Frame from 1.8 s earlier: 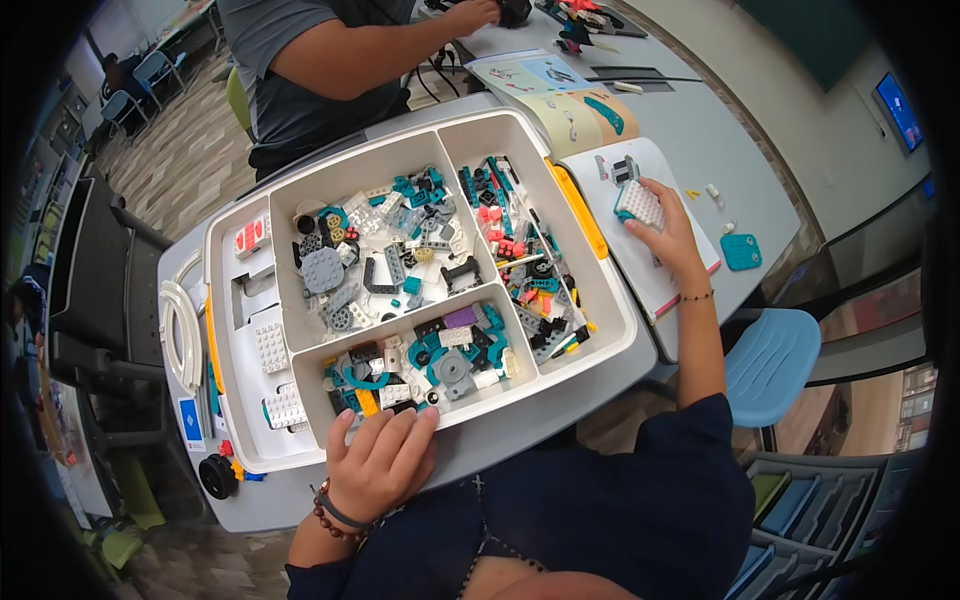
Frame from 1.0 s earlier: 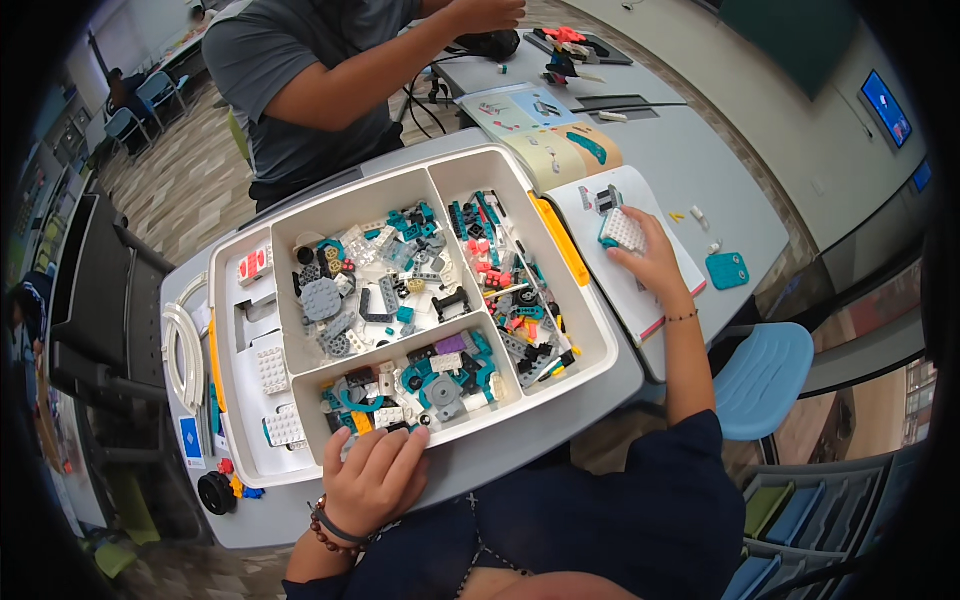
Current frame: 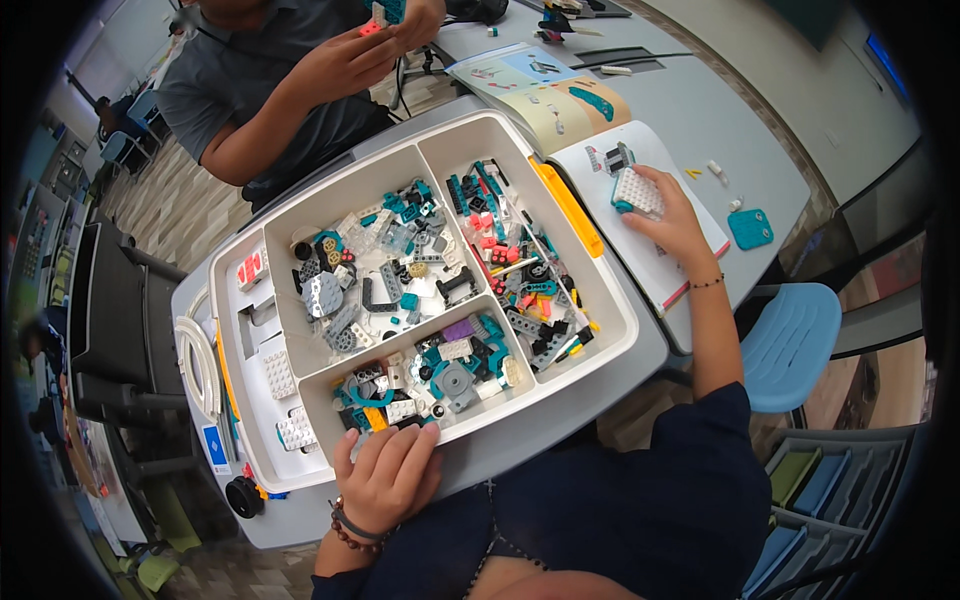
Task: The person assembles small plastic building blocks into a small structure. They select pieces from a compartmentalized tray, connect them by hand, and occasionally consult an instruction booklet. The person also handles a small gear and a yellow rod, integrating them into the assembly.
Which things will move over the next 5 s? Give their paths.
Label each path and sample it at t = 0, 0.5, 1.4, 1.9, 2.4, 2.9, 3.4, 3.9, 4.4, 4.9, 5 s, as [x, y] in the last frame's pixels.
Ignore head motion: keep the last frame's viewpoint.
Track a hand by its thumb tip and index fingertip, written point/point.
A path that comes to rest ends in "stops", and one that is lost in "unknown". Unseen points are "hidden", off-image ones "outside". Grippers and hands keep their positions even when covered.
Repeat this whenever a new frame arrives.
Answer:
left hand: [429, 456]/[428, 428] [431, 454]/[432, 427] [429, 456]/[431, 428] [430, 454]/[431, 427] [431, 454]/[431, 427] [433, 454]/[435, 425] [278, 454]/[258, 424] [377, 422]/[395, 391] [389, 406]/[416, 378] [382, 413]/[399, 397] [391, 416]/[409, 400]

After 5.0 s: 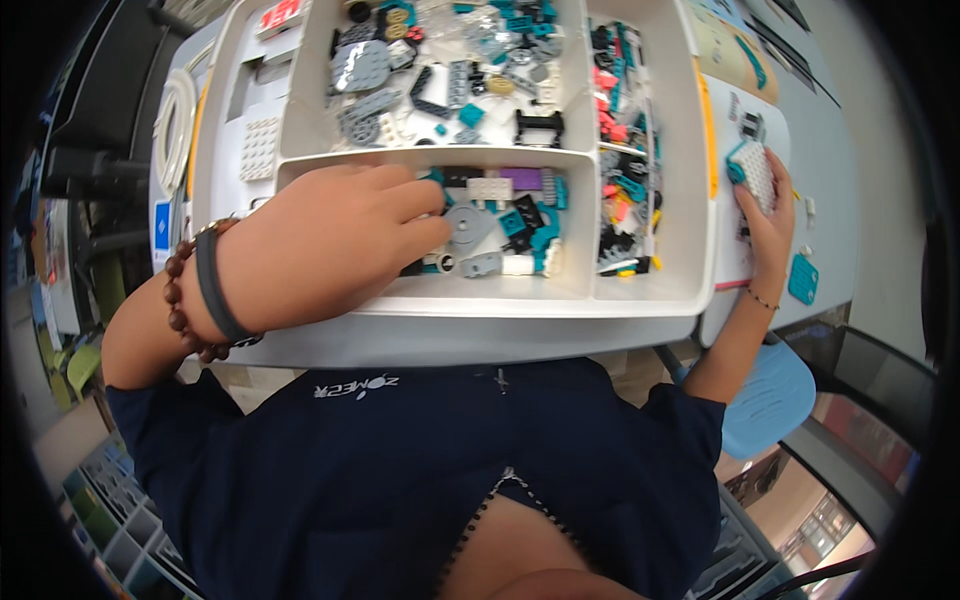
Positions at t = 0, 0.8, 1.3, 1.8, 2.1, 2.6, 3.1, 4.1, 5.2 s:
left hand: [385, 249]/[417, 236] [390, 417]/[438, 423] unknown
right hand: [744, 190]/[765, 155] [741, 193]/[764, 155] [741, 194]/[764, 156] [741, 196]/[764, 157] [742, 198]/[765, 160] [739, 194]/[761, 158] [740, 194]/[762, 160] [742, 42]/[751, 20] [739, 11]/[739, 4]

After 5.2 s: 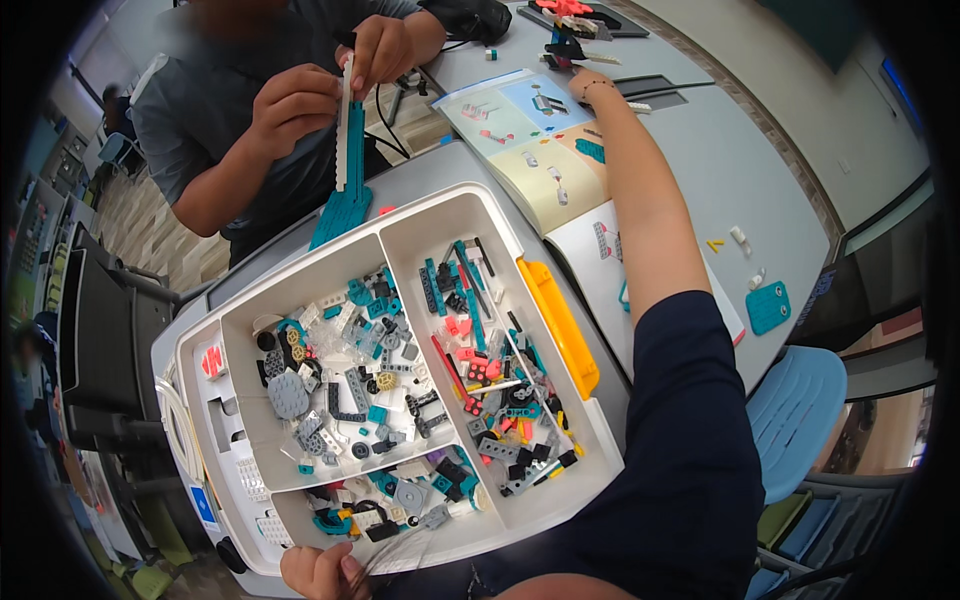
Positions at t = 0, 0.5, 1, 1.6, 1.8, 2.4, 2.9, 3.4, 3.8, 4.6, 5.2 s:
long white and teal plate assembly: [350, 132] [350, 132] [350, 132] [350, 132] [350, 132] [350, 132] [350, 132] [350, 132] [331, 74] [401, 86] [238, 523]
left hand: [336, 550]/[342, 543] [345, 548]/[342, 543] [366, 562]/[361, 557] [362, 572]/[360, 570] [362, 572]/[358, 572] [363, 570]/[362, 567] [364, 569]/[362, 567] [367, 572]/[364, 568] [369, 576]/[361, 572] [344, 590]/[337, 587] outside/[234, 579]
right hand: [577, 83]/[575, 73] [588, 111]/[567, 95] [622, 278]/[594, 236] [591, 336]/[565, 295] [584, 344]/[564, 305] [577, 331]/[560, 301] [577, 330]/[563, 303] [499, 155]/[496, 108] [324, 67]/[350, 48] [412, 60]/[436, 54] [220, 528]/[233, 491]

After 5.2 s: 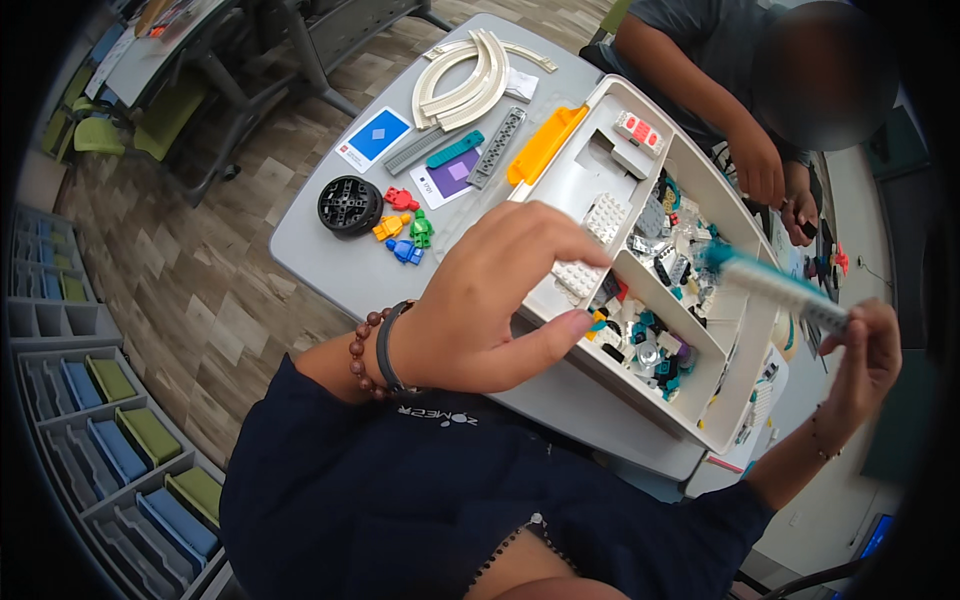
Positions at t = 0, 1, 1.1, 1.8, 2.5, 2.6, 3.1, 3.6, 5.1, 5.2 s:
long white and teal plate assembly: [775, 286] [359, 181] [360, 180] [368, 203] [408, 191] [438, 190] [650, 259] [673, 298] [756, 302] [756, 304]
teal brick separator: [454, 148] [471, 183] [472, 183] [473, 164] [552, 94] [590, 140] [734, 321] [761, 334] [739, 331] [737, 333]
gray studded plate: [819, 315] [355, 163] [356, 162] [356, 173] [398, 164] [436, 160] [668, 274] [692, 311] [771, 310] [770, 313]
left hand: [575, 328]/[601, 267] [356, 220]/[346, 184] [358, 218]/[348, 181] [346, 231]/[375, 187] [379, 200]/[429, 173] [416, 202]/[460, 176] [656, 325]/[649, 243] [672, 344]/[689, 277] [725, 344]/[758, 274] [726, 345]/[759, 275]
right hand: [858, 323]/[853, 317] [451, 166]/[470, 164] [450, 167]/[470, 165] [458, 184]/[475, 167] [589, 137]/[564, 97] [648, 169]/[627, 129] [733, 366]/[760, 346] [768, 349]/[787, 313] [738, 351]/[738, 328] [735, 353]/[740, 330]

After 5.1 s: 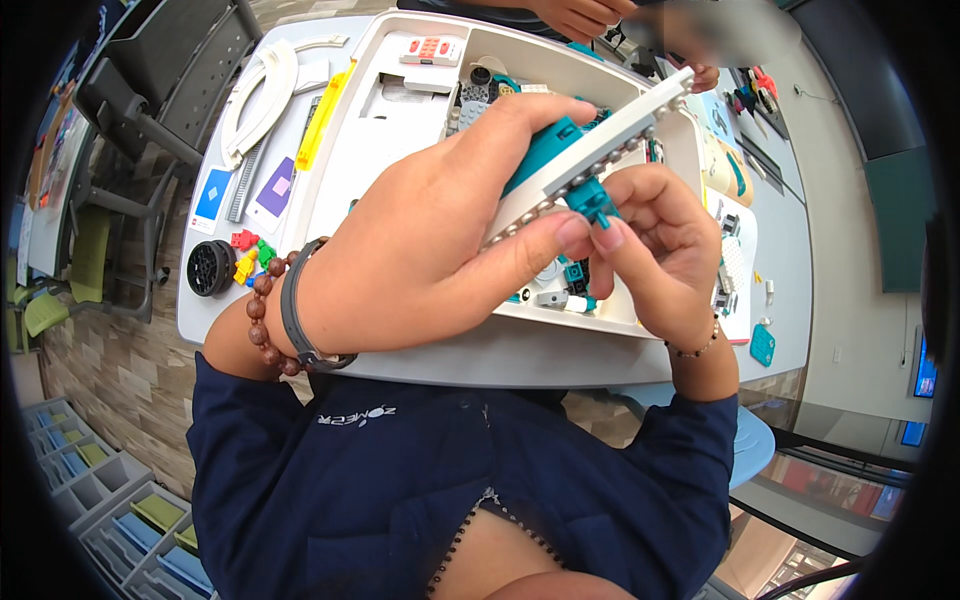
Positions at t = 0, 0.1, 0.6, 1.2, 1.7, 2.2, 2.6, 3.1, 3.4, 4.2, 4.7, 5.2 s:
long white and teal plate assembly: [585, 154] [585, 157] [589, 174] [581, 164] [577, 166] [574, 161] [567, 140] [570, 149] [570, 119] [563, 121] [512, 106] [235, 133]
teal brick separator: [594, 202] [592, 206] [582, 215] [581, 207] [588, 214] [589, 210] [577, 193] [579, 195] [669, 150] [609, 130] [607, 120] [478, 33]
gray studded plate: [612, 154] [612, 159] [606, 181] [600, 167] [595, 169] [592, 166] [581, 145] [588, 154] [574, 136] [563, 141] [558, 143] [464, 62]
left hand: [557, 230]/[567, 117] [560, 232]/[570, 118] [545, 239]/[561, 138] [545, 232]/[555, 131] [548, 238]/[558, 135] [547, 228]/[556, 131] [547, 209]/[541, 116] [542, 217]/[556, 118] [499, 193]/[542, 88] [491, 200]/[533, 98] [476, 164]/[484, 83] [219, 120]/[272, 97]
right hand: [599, 230]/[593, 199] [595, 235]/[594, 201] [576, 234]/[565, 211] [582, 223]/[567, 213] [584, 227]/[570, 216] [586, 221]/[571, 206] [572, 210]/[560, 200] [575, 211]/[560, 197] [626, 179]/[632, 172] [534, 160]/[538, 113] [550, 152]/[555, 138] [477, 75]/[482, 63]

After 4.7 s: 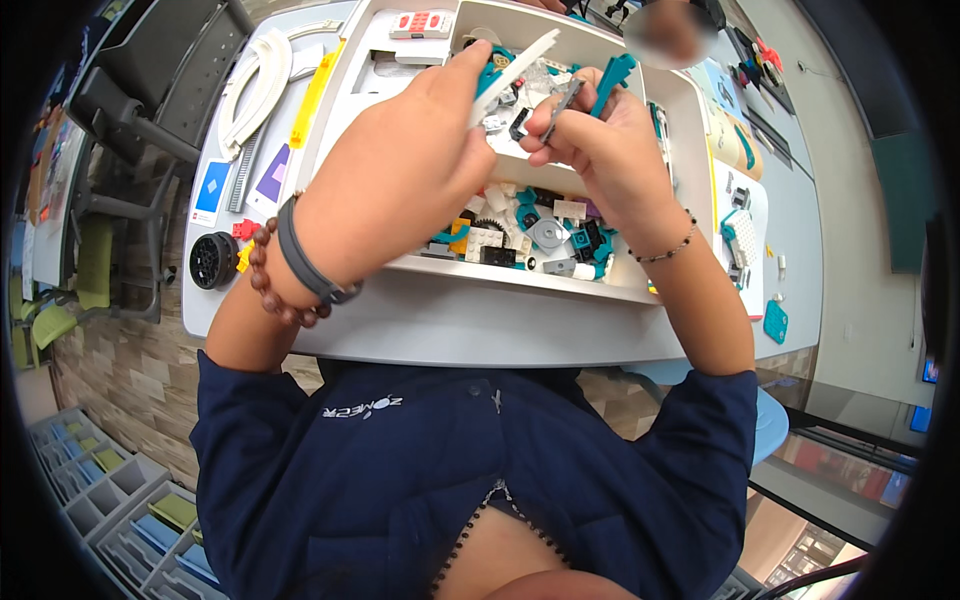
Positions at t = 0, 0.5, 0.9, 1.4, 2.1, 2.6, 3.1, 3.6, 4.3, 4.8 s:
white and teal motor block: [739, 235] [739, 235] [739, 235] [739, 235] [739, 235] [739, 235] [735, 227] [755, 254] [695, 251] [689, 248]
long white and teal plate assembly: [510, 73] [227, 122] [179, 206] [192, 187] [247, 97] hidden hidden hidden hidden hidden
teal brick separator: [610, 82] outside [244, 105] [245, 166] hidden hidden hidden hidden hidden hidden
gray studded plate: [561, 111] [458, 34] [249, 79] [307, 28] [783, 192] [769, 198] [746, 223] [777, 259] [721, 221] [692, 231]
left hand: [476, 134]/[480, 52] [209, 110]/[263, 84] [156, 194]/[195, 158] [173, 174]/[216, 140] [246, 120]/[228, 124] [261, 67]/[259, 52] [606, 300]/[642, 266] [728, 327]/[699, 187] [680, 157]/[694, 207] [703, 246]/[682, 204]
right hand: [553, 121]/[557, 106] [473, 46]/[477, 33] [282, 83]/[269, 90] [330, 52]/[310, 62] [784, 200]/[777, 189] [770, 210]/[771, 204] [718, 242]/[747, 217] [733, 298]/[776, 222] [704, 239]/[726, 195] [695, 250]/[713, 213]

